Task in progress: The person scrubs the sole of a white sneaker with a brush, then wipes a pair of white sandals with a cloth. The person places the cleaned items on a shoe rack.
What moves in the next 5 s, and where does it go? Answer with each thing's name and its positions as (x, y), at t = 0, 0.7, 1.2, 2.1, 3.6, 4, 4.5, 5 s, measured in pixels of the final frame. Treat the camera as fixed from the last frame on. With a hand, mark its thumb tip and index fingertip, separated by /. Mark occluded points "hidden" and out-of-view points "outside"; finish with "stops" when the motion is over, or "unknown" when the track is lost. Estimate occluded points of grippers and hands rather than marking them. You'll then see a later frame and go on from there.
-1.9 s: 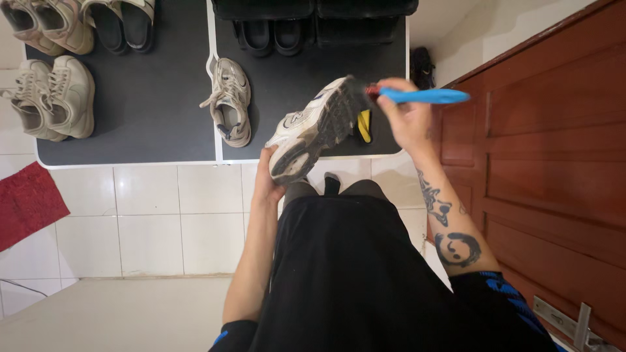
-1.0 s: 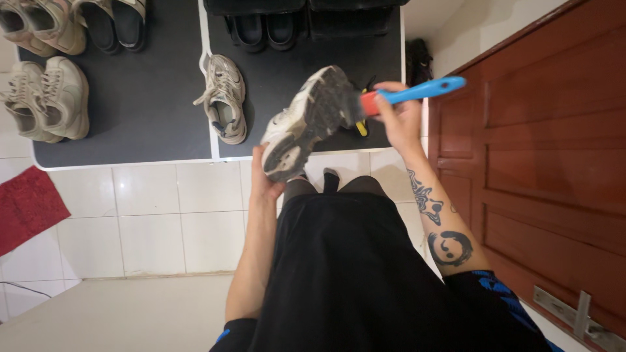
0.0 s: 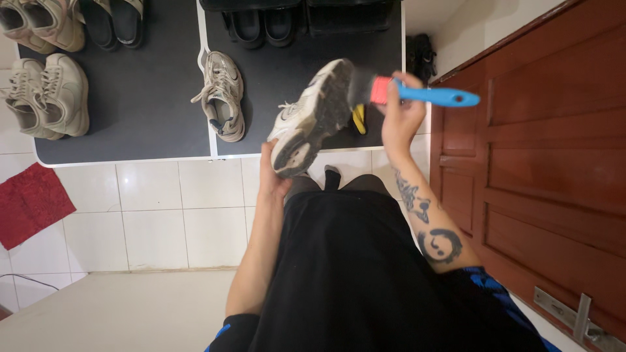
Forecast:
white running sneaker: (312, 117) (321, 123) (313, 118) (303, 110) (310, 104) (310, 104) (315, 104) (321, 111)
blue-handled brush: (411, 94) (397, 99) (386, 108) (335, 147) (411, 94) (411, 105) (422, 78) (401, 74)
left hand: (272, 139)/(291, 134) (287, 139)/(292, 134) (291, 145)/(277, 131) (285, 138)/(264, 124) (271, 133)/(295, 124) (272, 135)/(294, 124) (276, 135)/(298, 125) (284, 138)/(304, 132)
right hand: (392, 86)/(395, 76) (375, 96)/(380, 82) (371, 100)/(368, 90) (318, 151)/(312, 140) (391, 83)/(397, 73) (389, 97)/(391, 88) (390, 76)/(393, 68) (380, 73)/(380, 63)

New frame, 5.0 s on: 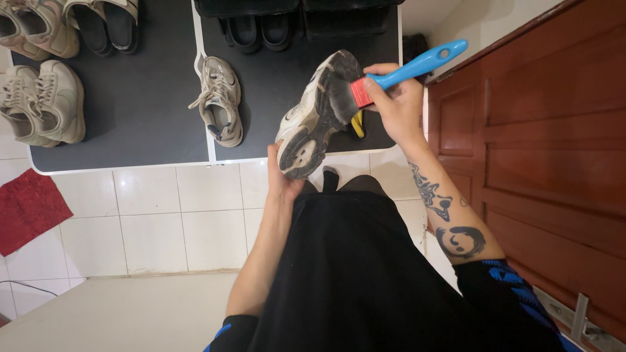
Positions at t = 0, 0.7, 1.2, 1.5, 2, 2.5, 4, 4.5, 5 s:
white running sneaker: (316, 114) (316, 112) (321, 102) (315, 102) (305, 111) (303, 121) (301, 116) stops
blue-handled brush: (394, 77) (377, 92) (345, 153) (368, 97) (322, 177) (341, 141) (387, 107) (390, 117) (386, 125)
left hand: (280, 143)/(299, 136) (281, 135)/(300, 130) (280, 127)/(299, 120) (279, 127)/(298, 121) (267, 131)/(287, 124) (259, 135)/(279, 132) (261, 137)/(279, 130) (262, 141)/(282, 134) (265, 141)/(285, 134)
right hand: (373, 76)/(373, 66) (354, 97)/(353, 84) (324, 156)/(319, 147) (352, 93)/(350, 79) (308, 174)/(297, 171) (330, 132)/(316, 130) (365, 98)/(368, 89) (371, 105)/(377, 106) (371, 111)/(379, 110)

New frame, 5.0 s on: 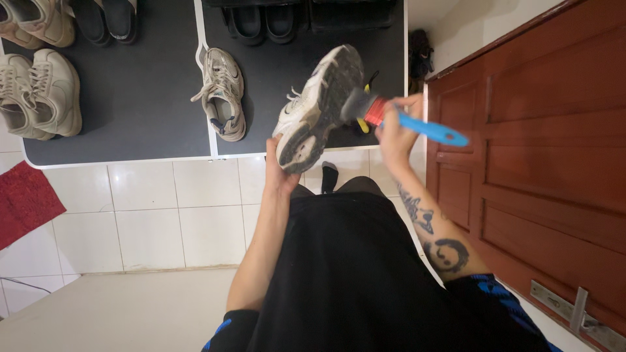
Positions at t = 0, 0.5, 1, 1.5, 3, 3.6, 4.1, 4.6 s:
white running sneaker: (319, 109) (317, 105) (313, 101) (310, 95) (308, 100) (317, 97) (321, 104) (315, 103)
blue-handled brush: (403, 120) (369, 162) (363, 150) (349, 161) (342, 176) (363, 159) (396, 116) (391, 110)
left hand: (277, 135)/(297, 128) (276, 133)/(295, 127) (278, 131)/(296, 121) (277, 126)/(298, 118) (275, 127)/(275, 124) (278, 127)/(296, 119) stops
right hand: (388, 105)/(396, 104) (351, 145)/(360, 144) (339, 138)/(349, 137) (327, 147)/(336, 144) (320, 166)/(328, 163) (344, 149)/(350, 142) (366, 101)/(377, 98) (368, 100)/(377, 97)

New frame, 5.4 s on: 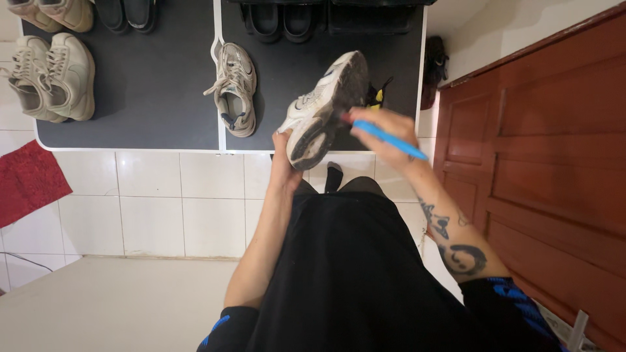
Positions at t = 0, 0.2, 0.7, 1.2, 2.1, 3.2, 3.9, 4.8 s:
white running sneaker: (325, 110) (324, 108) (325, 108) (324, 110) (324, 118) (317, 110) (318, 110) (305, 93)
blue-handled brush: (377, 132) (372, 144) (419, 90) (428, 104) (438, 92) (436, 70) (443, 68) (445, 90)
left hand: (285, 130)/(289, 124) (283, 130)/(286, 123) (289, 134)/(288, 123) (282, 134)/(299, 126) (281, 134)/(296, 127) (273, 133)/(292, 127) (276, 135)/(289, 125) (298, 126)/(278, 118)
right hand: (353, 132)/(354, 116) (349, 149)/(346, 134) (392, 83)/(400, 73) (409, 93)/(416, 89) (410, 84)/(415, 73) (402, 73)/(409, 57) (409, 72)/(413, 57) (427, 94)/(442, 85)

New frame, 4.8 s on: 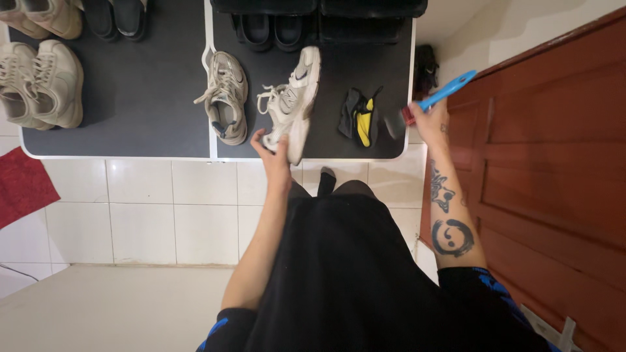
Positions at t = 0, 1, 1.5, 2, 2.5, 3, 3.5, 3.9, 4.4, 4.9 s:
white running sneaker: (292, 105) (297, 93) (295, 101) (270, 93) (232, 83) (232, 83) (257, 100) (261, 101) (260, 106) (289, 103)
white running sneaker: (227, 97) (227, 97) (227, 97) (221, 95) (202, 75) (288, 96) (296, 101) (296, 101) (294, 106) (335, 109)
blue-handled brush: (430, 101) (392, 114) stops
left hand: (284, 138)/(265, 130) (317, 130)/(300, 124) (239, 125)/(226, 117) (211, 115)/(205, 104) (190, 105)/(187, 89) (268, 122)/(260, 103) (256, 123)/(236, 104) (261, 125)/(249, 104) (261, 130)/(247, 106) (286, 130)/(274, 101)
right hand: (411, 106)/(426, 97) (386, 119)/(394, 118) (316, 115)/(328, 99) (284, 111)/(291, 104) (260, 100)/(269, 86) (300, 119)/(308, 96) (305, 119)/(310, 96) (301, 120)/(310, 97) (301, 123)/(308, 102) (341, 130)/(351, 107)

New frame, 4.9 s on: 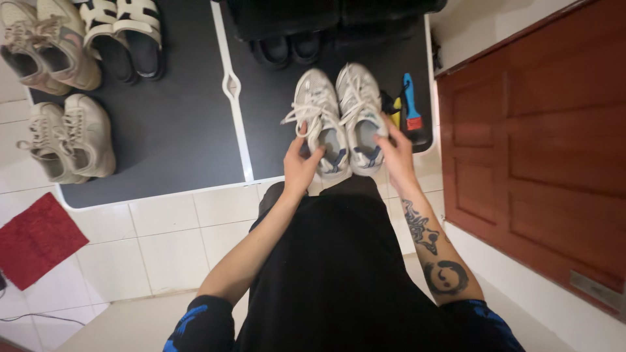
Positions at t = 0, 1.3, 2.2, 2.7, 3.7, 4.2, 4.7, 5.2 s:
white running sneaker: (320, 121) (389, 27) (392, 1) outside outside outside outside hidden
white running sneaker: (362, 118) (430, 18) outside outside outside outside outside hidden
blue-handled brush: (412, 109) (412, 109) (412, 109) (412, 109) (402, 108) (359, 110) (259, 133) (239, 127)
yellow and gray cloth: (393, 110) (393, 110) (393, 110) (393, 110) (381, 113) (314, 168) (264, 192) (242, 159)
left hand: (322, 148)/(305, 122) (378, 30)/(361, 10) (396, 27)/outside (398, 9)/outside (403, 124)/(372, 100) (333, 169)/(306, 167) (277, 197)/(255, 185) (255, 155)/(223, 151)
right hand: (376, 139)/(381, 114) (462, 11)/outside (427, 10)/outside outside (408, 116)/(424, 102) (366, 120)/(376, 107) (256, 142)/(265, 130) (247, 120)/(244, 126)

